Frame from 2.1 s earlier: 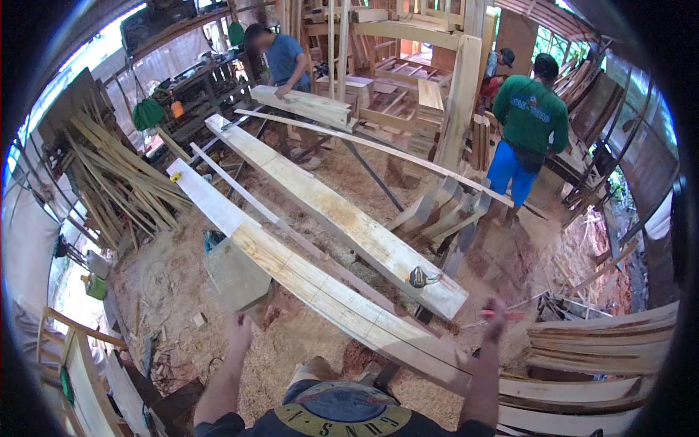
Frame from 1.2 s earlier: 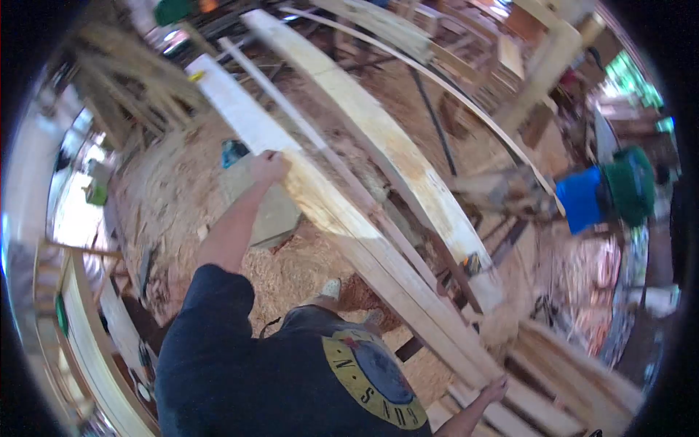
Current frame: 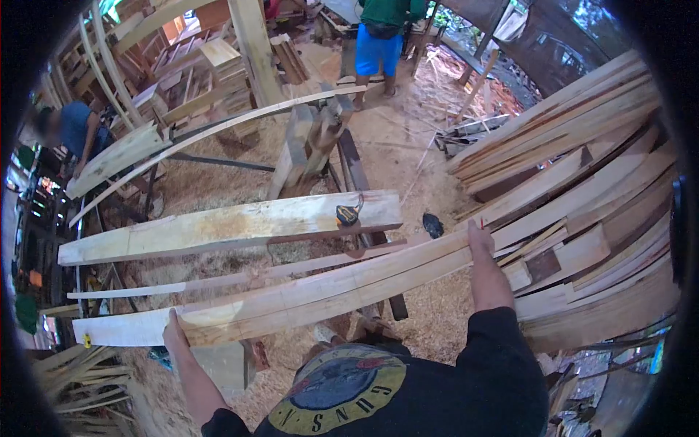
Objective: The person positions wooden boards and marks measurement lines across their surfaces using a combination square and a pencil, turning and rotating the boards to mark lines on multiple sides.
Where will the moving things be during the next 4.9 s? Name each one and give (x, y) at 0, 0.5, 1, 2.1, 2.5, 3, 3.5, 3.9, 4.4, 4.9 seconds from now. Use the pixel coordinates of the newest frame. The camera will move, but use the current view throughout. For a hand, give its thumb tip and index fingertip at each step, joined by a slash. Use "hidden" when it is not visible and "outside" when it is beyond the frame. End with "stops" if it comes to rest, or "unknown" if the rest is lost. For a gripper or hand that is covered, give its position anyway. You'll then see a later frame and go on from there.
red carpenter pencil: (482, 224) (483, 222) hidden hidden (463, 232) (330, 390) (265, 419) (206, 394) (134, 344) (133, 343)
long pale wooden board with pencil lines: (336, 300) (336, 304) (325, 307) (292, 309) (251, 333) stops
long pale wooden board with pencil lines: (331, 282) (331, 285) (320, 288) (292, 282) stops
left hand: (171, 310)/(175, 327) (172, 310)/(176, 327) (170, 315)/(174, 329) (155, 360)/(158, 360) (329, 408)/(339, 407) outside outside outside (115, 426)/(116, 425) (65, 334)/(68, 335)
right hand: (471, 220)/(484, 230) (471, 223)/(483, 233) (470, 220)/(479, 230) (476, 229)/(470, 233) (446, 221)/(442, 215) (315, 396)/(310, 394) (263, 424)/(262, 421) (202, 395)/(199, 395) (131, 337)/(124, 325) (129, 333)/(123, 323)

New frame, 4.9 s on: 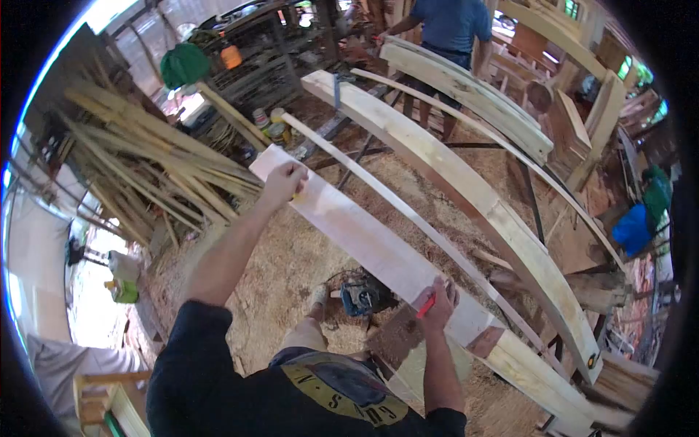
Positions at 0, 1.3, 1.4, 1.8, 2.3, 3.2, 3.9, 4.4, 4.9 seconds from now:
red carpenter pencil: (427, 306) (417, 298) (415, 296) (439, 391) outside outside outside outside outside
metal combination square: (336, 90) (331, 91) (327, 91) (402, 276) outside outside outside outside (597, 434)
left hand: (303, 171)/(303, 176) (310, 90)/(313, 99) (301, 97)/(304, 103) (302, 289)/(312, 289) outside outside outside outside (594, 426)/(589, 425)
right hand: (432, 292)/(440, 279) (417, 297)/(435, 282) (420, 294)/(438, 282) (434, 388)/(435, 381) outside outside outside outside outside

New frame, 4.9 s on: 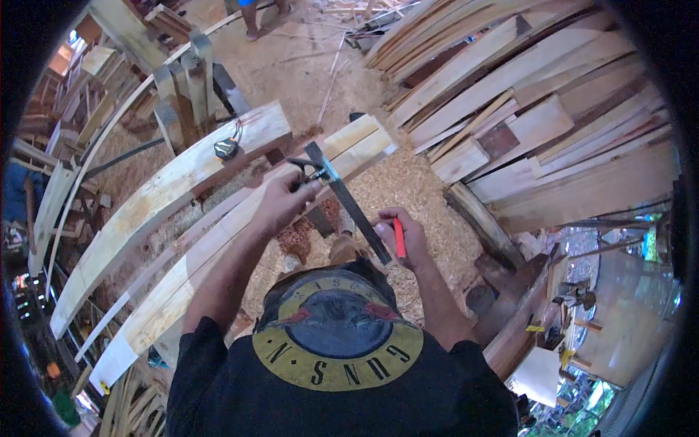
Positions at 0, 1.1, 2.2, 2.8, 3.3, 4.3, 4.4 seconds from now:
red carpenter pencil: (399, 237) (429, 138) (397, 123) (393, 130) (391, 122) stops
metal combination square: (336, 188) (359, 133) stops
left hand: (318, 184)/(311, 192) (343, 121)/(330, 120) stops
right hand: (379, 227)/(382, 214) (415, 127)/(404, 125) (380, 117)/(378, 111) (376, 124)/(374, 118) stops

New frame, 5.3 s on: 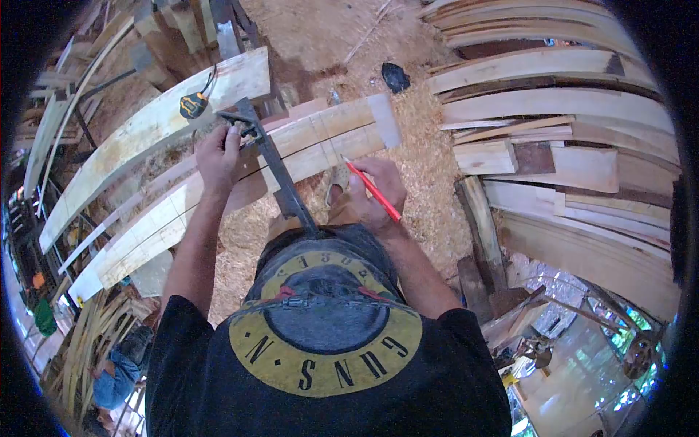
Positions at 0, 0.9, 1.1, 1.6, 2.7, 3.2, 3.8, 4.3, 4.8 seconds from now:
red carpenter pencil: (372, 190) (356, 189) (356, 190) (384, 180) (370, 191) (358, 169) (371, 155) (340, 167) (379, 150)
right hand: (356, 176)/(358, 165) (340, 176)/(343, 164) (340, 176)/(343, 166) (369, 165)/(374, 156) (356, 170)/(357, 161) (344, 156)/(347, 143) (360, 140)/(362, 128) (335, 151)/(334, 137) (366, 138)/(370, 125)

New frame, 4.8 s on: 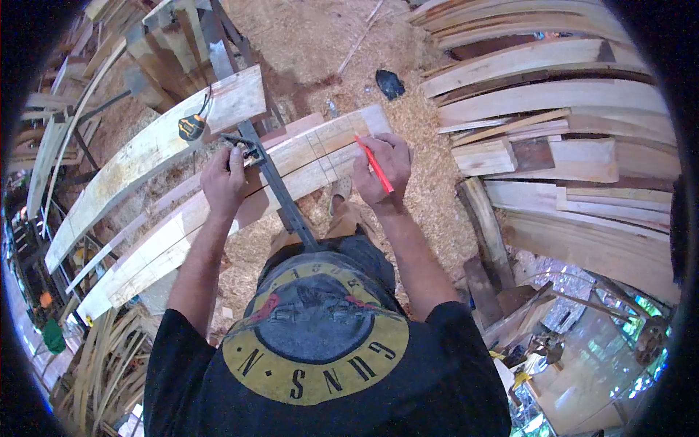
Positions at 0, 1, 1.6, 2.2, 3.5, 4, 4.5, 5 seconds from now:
red carpenter pencil: (375, 164) (314, 201) (326, 196) (325, 197) (237, 82) (346, 83) (445, 104) (446, 144)
metal combination square: (268, 167) (253, 180) (253, 180) (253, 180) (184, 84) (195, 111) (202, 107) (202, 107)
left hand: (237, 149)/(236, 157) (217, 243)/(213, 235) outside (408, 436)/outside (175, 253)/(186, 254) (171, 271)/(168, 271) (168, 261)/(146, 245) (168, 271)/(140, 255)
right hand: (362, 153)/(365, 140) (301, 213)/(307, 206) (315, 206)/(320, 199) (319, 207)/(324, 208) (244, 93)/(242, 88) (233, 100)/(239, 93) (430, 118)/(425, 113) (435, 126)/(420, 116)

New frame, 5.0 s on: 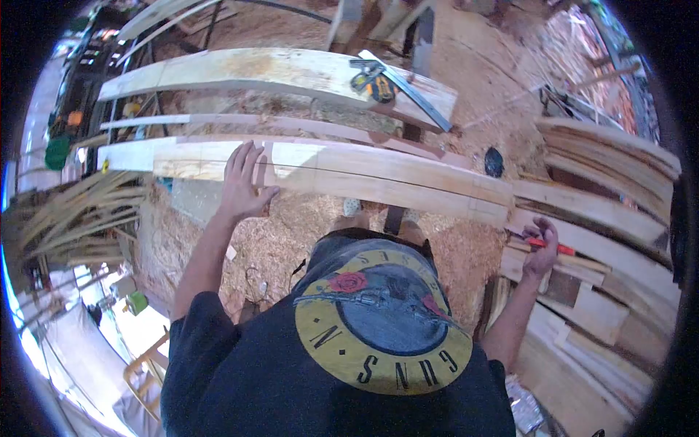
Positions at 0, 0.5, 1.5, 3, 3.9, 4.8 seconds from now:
red carpenter pencil: (546, 245) (431, 155) (291, 122) (283, 153) (309, 154) (202, 151)
left hand: (275, 185)/(261, 149) (206, 140)/(197, 131) (208, 136)/(203, 139) (208, 137)/(203, 140) (209, 138)/(203, 139) (172, 141)/(173, 143)
right hand: (548, 229)/(542, 216) (412, 156)/(408, 147) (279, 142)/(282, 140) (271, 170)/(276, 165) (294, 167)/(296, 162) (196, 165)/(198, 162)

